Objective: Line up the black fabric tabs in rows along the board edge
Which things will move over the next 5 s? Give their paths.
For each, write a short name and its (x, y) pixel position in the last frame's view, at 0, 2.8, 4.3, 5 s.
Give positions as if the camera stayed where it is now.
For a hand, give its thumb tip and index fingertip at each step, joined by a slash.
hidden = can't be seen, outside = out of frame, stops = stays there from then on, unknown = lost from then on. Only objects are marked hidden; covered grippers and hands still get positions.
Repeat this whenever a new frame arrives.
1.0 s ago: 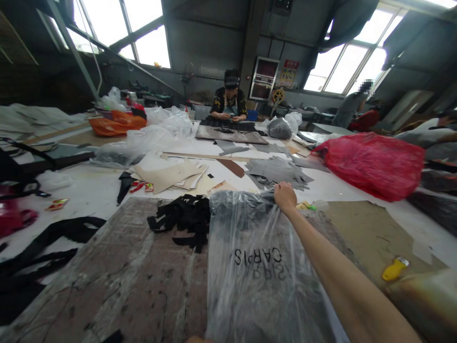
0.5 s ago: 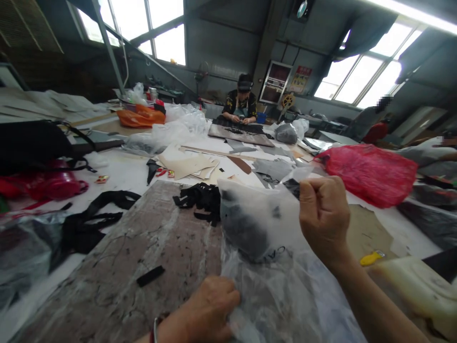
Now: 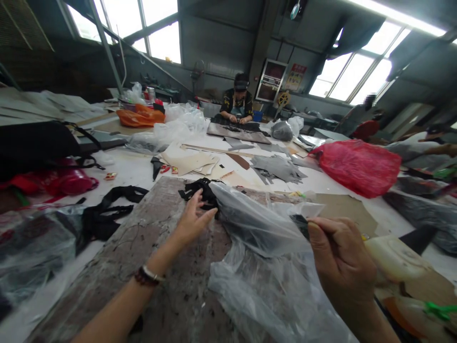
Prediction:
clear printed plastic bag: (268, 252) (302, 242) hidden hidden
pile of black fabric tabs: hidden (232, 320) hidden (240, 286)
left hand: (214, 210)/(203, 194) (223, 225)/(240, 239) unknown
right hand: (311, 228)/(306, 225) (360, 127)/(349, 164) unknown

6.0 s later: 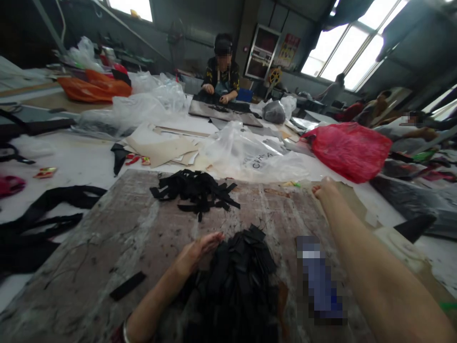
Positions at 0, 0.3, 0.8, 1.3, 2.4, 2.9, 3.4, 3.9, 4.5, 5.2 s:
pile of black fabric tabs: (239, 281) (234, 308) (234, 308) (234, 308) (269, 258) (280, 269) (281, 263) (266, 262) stops
smartphone: (318, 278) (318, 278) (311, 262) (309, 256) (327, 255) (327, 255) (327, 255) (327, 255) (327, 255) hidden
black fabric tab: hidden hidden hidden hidden hidden hidden hidden hidden (212, 317) outside
left hand: (199, 240)/(220, 237) (200, 237)/(220, 231) (222, 226)/(223, 220) (226, 243)/(220, 226) (277, 291)/(265, 237) (259, 322)/(254, 268) (253, 316)/(246, 267) outside/(146, 298) outside outside

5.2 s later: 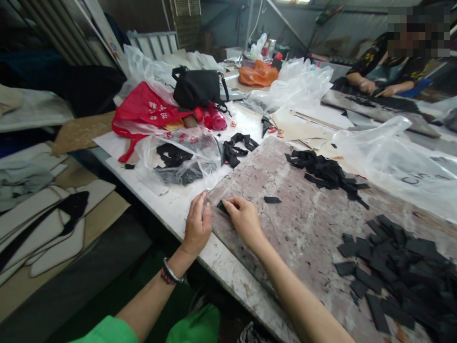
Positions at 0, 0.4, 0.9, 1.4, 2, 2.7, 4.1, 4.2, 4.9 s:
black fabric strip: (272, 200) (267, 199) (262, 197) hidden hidden hidden hidden hidden hidden
black fabric tab: (223, 207) (218, 209) (221, 210) (222, 210) (217, 208) (213, 208) (216, 213) stops
left hand: (207, 206)/(208, 192) (218, 212)/(219, 198) (217, 214)/(220, 203) (221, 216)/(222, 201) (194, 201)/(197, 190) (207, 216)/(211, 200) (214, 223)/(220, 208) (214, 223)/(219, 209) (210, 222)/(216, 209)
right hand: (227, 203)/(225, 210) (263, 200)/(259, 193) (263, 197)/(262, 198) (189, 157)/(187, 156) (217, 214)/(220, 208) (216, 220)/(220, 215) (238, 219)/(230, 217) (238, 222)/(231, 219) (232, 221)/(228, 222)

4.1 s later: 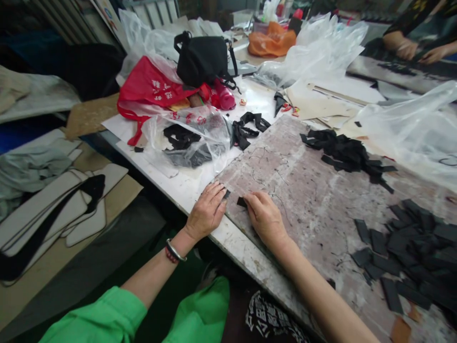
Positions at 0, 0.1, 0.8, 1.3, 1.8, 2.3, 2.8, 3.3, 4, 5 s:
pile of black fabric tabs: (418, 257) (418, 257) (418, 257) (418, 257) (433, 269) outside (441, 269) stops
black fabric tab: (242, 202) (244, 204) (235, 203) stops
black fabric tab: hidden hidden hidden hidden hidden hidden (305, 230) (259, 223) (246, 217) (251, 220)
left hand: (225, 204)/(230, 190) (225, 204)/(230, 190) (221, 203)/(227, 190) (221, 204)/(228, 191) (231, 209)/(242, 195) (263, 231)/(276, 219) (256, 242)/(267, 237) (238, 229)/(247, 225) (234, 226)/(243, 219) (247, 239)/(258, 227)
right hand: (249, 201)/(240, 198) (249, 204)/(241, 201) (242, 202)/(238, 204) (242, 203)/(247, 202) (388, 236)/(401, 229) (295, 222)/(293, 207) (293, 236)/(292, 227) (268, 224)/(266, 230) (249, 218)/(252, 220) (271, 241)/(268, 233)

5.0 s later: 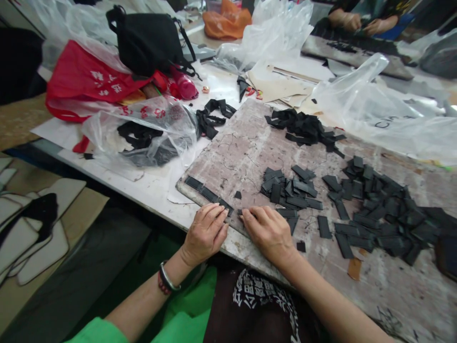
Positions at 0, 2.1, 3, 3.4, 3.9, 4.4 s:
black fabric tab: hidden (294, 229) (290, 225) (261, 233) (259, 230) (265, 234)
left hand: (225, 225)/(232, 211) (225, 223)/(235, 213) (239, 240)/(248, 227) (241, 240)/(247, 225) (241, 240)/(247, 224) (257, 237)/(263, 228)
right hand: (247, 221)/(244, 214) (300, 224)/(297, 228) (296, 229)/(290, 225) (261, 238)/(263, 232) (265, 234)/(268, 229) (289, 225)/(288, 219)

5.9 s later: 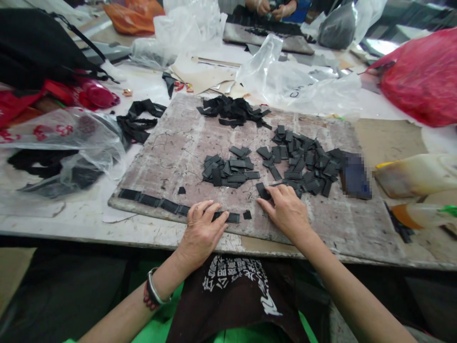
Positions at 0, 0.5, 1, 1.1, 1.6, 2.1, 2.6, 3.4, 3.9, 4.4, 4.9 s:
black fabric tab: (263, 191) (253, 220) (249, 219) (249, 219) (253, 219) (253, 219) hidden hidden hidden hidden hidden
black fabric tab: hidden hidden hidden hidden hidden (276, 222) (270, 223) (276, 224) (276, 224) (256, 221) (258, 222)
black fabric tab: hidden hidden hidden hidden hidden hidden hidden (295, 230) (291, 227) (270, 224) (273, 225)
left hand: (224, 223)/(228, 214) (222, 225)/(230, 219) (222, 226)/(231, 220) (222, 227)/(231, 220) (222, 227)/(231, 219) (247, 232)/(253, 222) (249, 232)/(255, 224) (266, 233)/(272, 224) (264, 233)/(273, 225) (253, 226)/(255, 215) (254, 228)/(258, 216)
right hand: (261, 198)/(266, 192) (260, 220)/(256, 222) (256, 220)/(256, 221) (256, 219)/(256, 219) (245, 181)/(238, 181) (283, 219)/(277, 222) (281, 213)/(282, 215) (304, 229)/(297, 232) (297, 227)/(299, 229) (281, 229)/(277, 224) (289, 232)/(284, 221)

